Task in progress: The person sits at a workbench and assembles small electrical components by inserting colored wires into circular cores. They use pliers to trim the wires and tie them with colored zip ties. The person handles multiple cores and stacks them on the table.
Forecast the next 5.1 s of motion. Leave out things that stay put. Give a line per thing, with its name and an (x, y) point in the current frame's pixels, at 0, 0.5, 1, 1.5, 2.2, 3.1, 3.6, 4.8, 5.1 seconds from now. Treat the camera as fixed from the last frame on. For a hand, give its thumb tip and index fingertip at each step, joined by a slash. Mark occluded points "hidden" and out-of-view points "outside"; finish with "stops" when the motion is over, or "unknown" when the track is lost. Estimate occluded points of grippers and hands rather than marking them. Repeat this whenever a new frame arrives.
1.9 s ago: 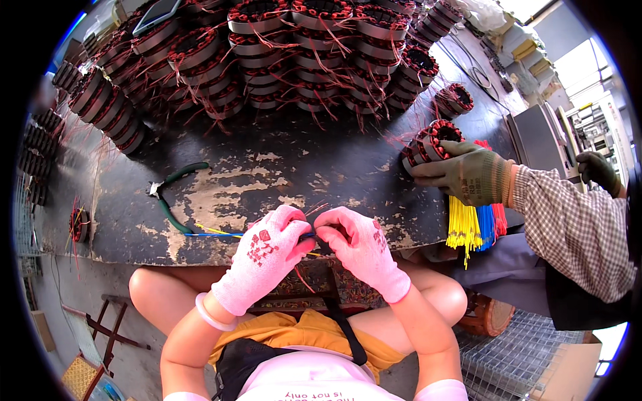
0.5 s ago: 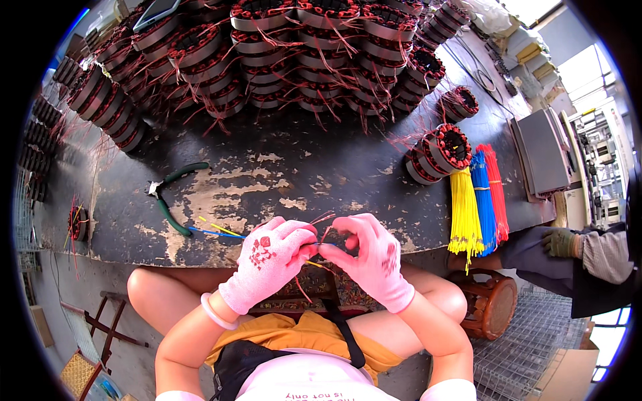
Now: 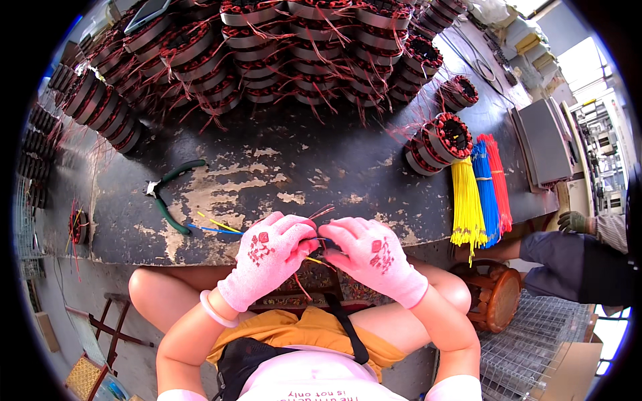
stator core with red windings: (301, 247) (300, 249) (302, 248) (300, 249) (298, 249) (287, 245) (283, 245) (272, 233) (272, 233)
blue lead wire: (239, 234) (238, 233) (239, 232) (234, 232) (237, 232) (284, 234) (262, 229) (229, 227) (229, 227)
red lead wire: hidden hidden hidden hidden hidden hidden hidden (319, 300) (209, 257)
left hand: (306, 243)/(310, 236) (310, 245)/(311, 237) (313, 247)/(312, 240) (304, 245)/(307, 238) (307, 246)/(309, 240) (281, 228)/(290, 213) (270, 227)/(279, 210) (368, 292)/(381, 279) (288, 260)/(301, 249)
right hand: (330, 246)/(325, 232) (326, 241)/(328, 225) (327, 249)/(329, 237) (335, 252)/(339, 232) (319, 252)/(326, 239) (323, 250)/(305, 237) (499, 225)/(498, 229) (412, 315)/(432, 312) (360, 260)/(363, 269)

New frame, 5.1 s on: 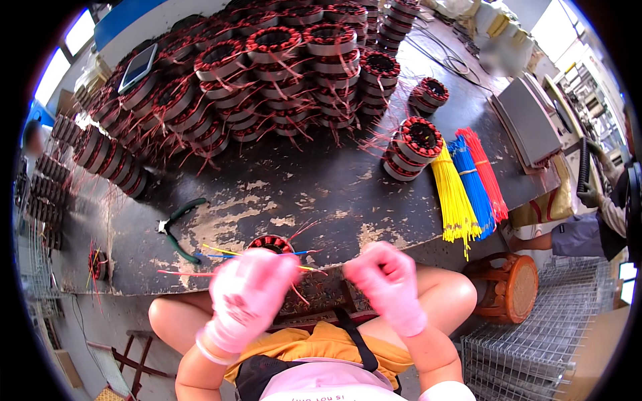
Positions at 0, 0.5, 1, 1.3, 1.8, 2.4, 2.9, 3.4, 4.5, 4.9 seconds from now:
stator core with red windings: (271, 253) (285, 256) (280, 266) stops
blue lead wire: (233, 257) (238, 257) (247, 242) (245, 241) (249, 245) stops
red lead wire: (216, 274) (240, 263) (239, 246) (239, 246) (243, 249) stops
left hand: (284, 273)/(292, 261) (282, 239)/(285, 218) (296, 248)/(299, 238) (299, 250)/(299, 240) (309, 254)/(306, 247) stops
right hand: (348, 266)/(352, 274) (299, 243)/(296, 237) (325, 249)/(320, 240) (319, 240)/(314, 234) (323, 255)/(325, 221) (323, 252)/(320, 241) (320, 253)/(324, 226) (325, 249)/(322, 236) (317, 250)/(318, 253) (321, 256)/(322, 239)

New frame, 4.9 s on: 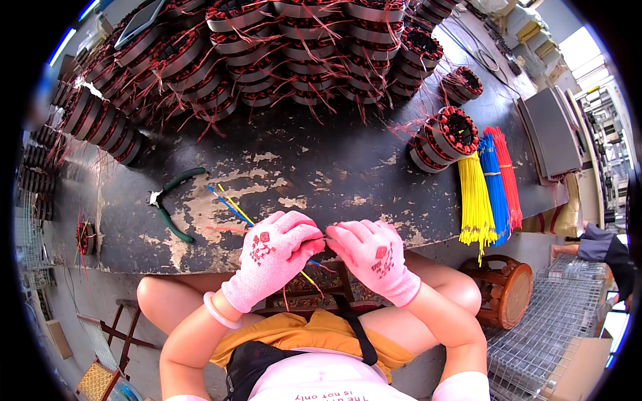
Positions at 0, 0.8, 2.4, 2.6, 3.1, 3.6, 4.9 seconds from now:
stator core with red windings: (284, 256) (286, 253) (298, 237) (279, 222) (258, 201) stops
green-handled cutting pliers: (169, 200) (169, 200) (173, 171) (264, 153) (337, 226) (331, 215) (333, 219)
blue lead wire: (248, 223) (249, 223) (247, 203) (224, 192) (268, 195) (268, 194) (259, 194)
red lead wire: (243, 232) (244, 232) (241, 253) (222, 242) (266, 188) (265, 188) (255, 196)
left hand: (311, 245)/(316, 236) (315, 243)/(316, 238) (309, 252)/(299, 198) (292, 249)/(283, 191) (261, 231)/(269, 171) (264, 230)/(267, 169) (261, 234)/(260, 170)
right hand: (328, 245)/(330, 227) (342, 236)/(338, 238) (190, 185)/(208, 176) (295, 173)/(273, 180) (337, 233)/(325, 245) (331, 215)/(324, 233) (333, 222)/(328, 238)

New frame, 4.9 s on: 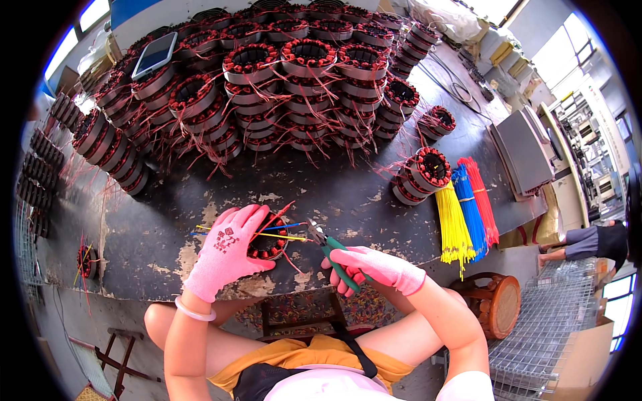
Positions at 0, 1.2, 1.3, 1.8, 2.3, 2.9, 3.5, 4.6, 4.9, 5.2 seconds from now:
stator core with red windings: (264, 238) (264, 240) (264, 240) (261, 237) (261, 235) (263, 236) (107, 276) (67, 268) (69, 264) (81, 262)
green-handled cutting pliers: (332, 250) (334, 251) (332, 249) (345, 245) (330, 253) (335, 246) (231, 237) (180, 231) stops
blue lead wire: (265, 230) (265, 231) (264, 231) (259, 229) (259, 225) (261, 227) (125, 253) (81, 255) (81, 254) hidden
red lead wire: (261, 232) (256, 244) (256, 244) (258, 253) (261, 250) (263, 250) (123, 264) (82, 273) (80, 267) hidden
left hand: (266, 265)/(266, 208) (273, 264)/(260, 210) (273, 264)/(260, 210) (277, 258)/(246, 213) (281, 254)/(242, 211) (283, 255)/(244, 212) (150, 280)/(118, 244) (92, 273)/(74, 247) (91, 271)/(76, 244) (82, 267)/(66, 247)
right hand: (332, 252)/(326, 268) (333, 257)/(326, 272) (332, 253)/(326, 270) (344, 246)/(330, 264) (329, 251)/(323, 270) (332, 246)/(327, 263) (248, 256)/(248, 214) (200, 236)/(196, 214) (217, 247)/(204, 231) (281, 285)/(264, 251)

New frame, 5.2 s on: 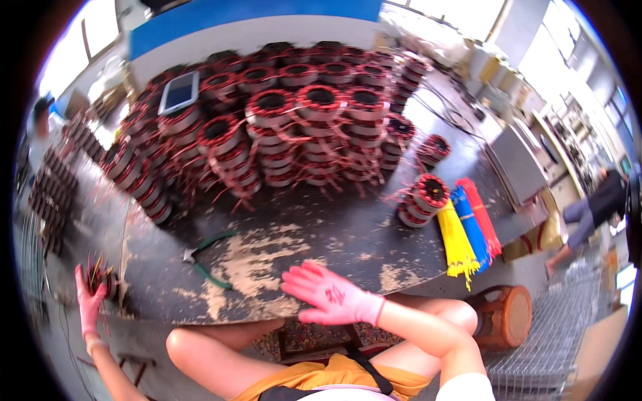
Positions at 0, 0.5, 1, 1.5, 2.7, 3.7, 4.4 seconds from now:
stator core with red windings: (431, 192) (431, 192) (358, 257) (349, 268) (325, 299) (322, 298) (314, 289)
yellow lead wire: hidden hidden hidden (453, 248) (298, 294) (296, 297) (304, 296)
left hand: (99, 284)/(82, 262) (187, 305)/(165, 255) (336, 323)/(342, 292) (352, 284)/(356, 262) (326, 291)/(333, 278) (338, 292)/(340, 282) (346, 295)/(347, 287)
right hand: (304, 308)/(289, 276) (393, 240)/(397, 217) (351, 283)/(359, 272) (464, 287)/(466, 298) (344, 315)/(348, 309) (360, 290)/(357, 282) (355, 281)/(353, 280)

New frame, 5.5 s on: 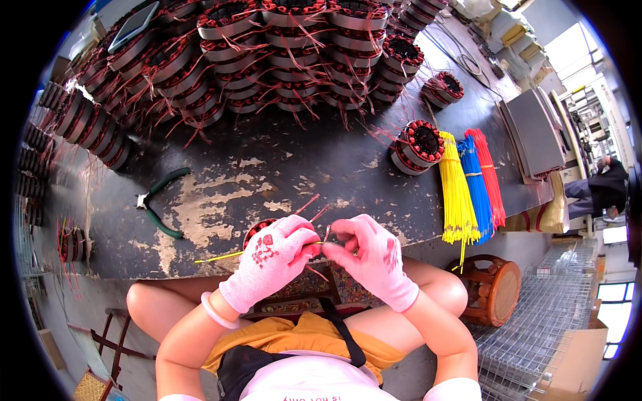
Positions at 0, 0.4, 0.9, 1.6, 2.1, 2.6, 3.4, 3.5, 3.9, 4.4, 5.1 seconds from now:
yellow lead wire: (256, 251) (257, 250) (259, 251) (255, 249) (253, 250) (253, 250) (250, 251) (251, 250) (252, 249) (270, 243) (273, 239)
left hand: (312, 248)/(313, 239) (311, 250)/(314, 240) (313, 249)/(314, 241) (306, 248)/(310, 240) (307, 249)/(311, 240) (308, 249)/(309, 241) (309, 249)/(311, 239) (307, 250)/(310, 240) (281, 233)/(291, 217) (273, 229)/(279, 207) (271, 224)/(276, 204)
right hand: (325, 244)/(334, 233) (329, 253)/(329, 250) (334, 240)/(338, 228) (323, 254)/(335, 244) (325, 249)/(332, 232) (331, 250)/(333, 233) (328, 254)/(319, 237) (327, 253)/(317, 234) (329, 253)/(307, 236) (482, 243)/(478, 260) (478, 230)/(484, 236)

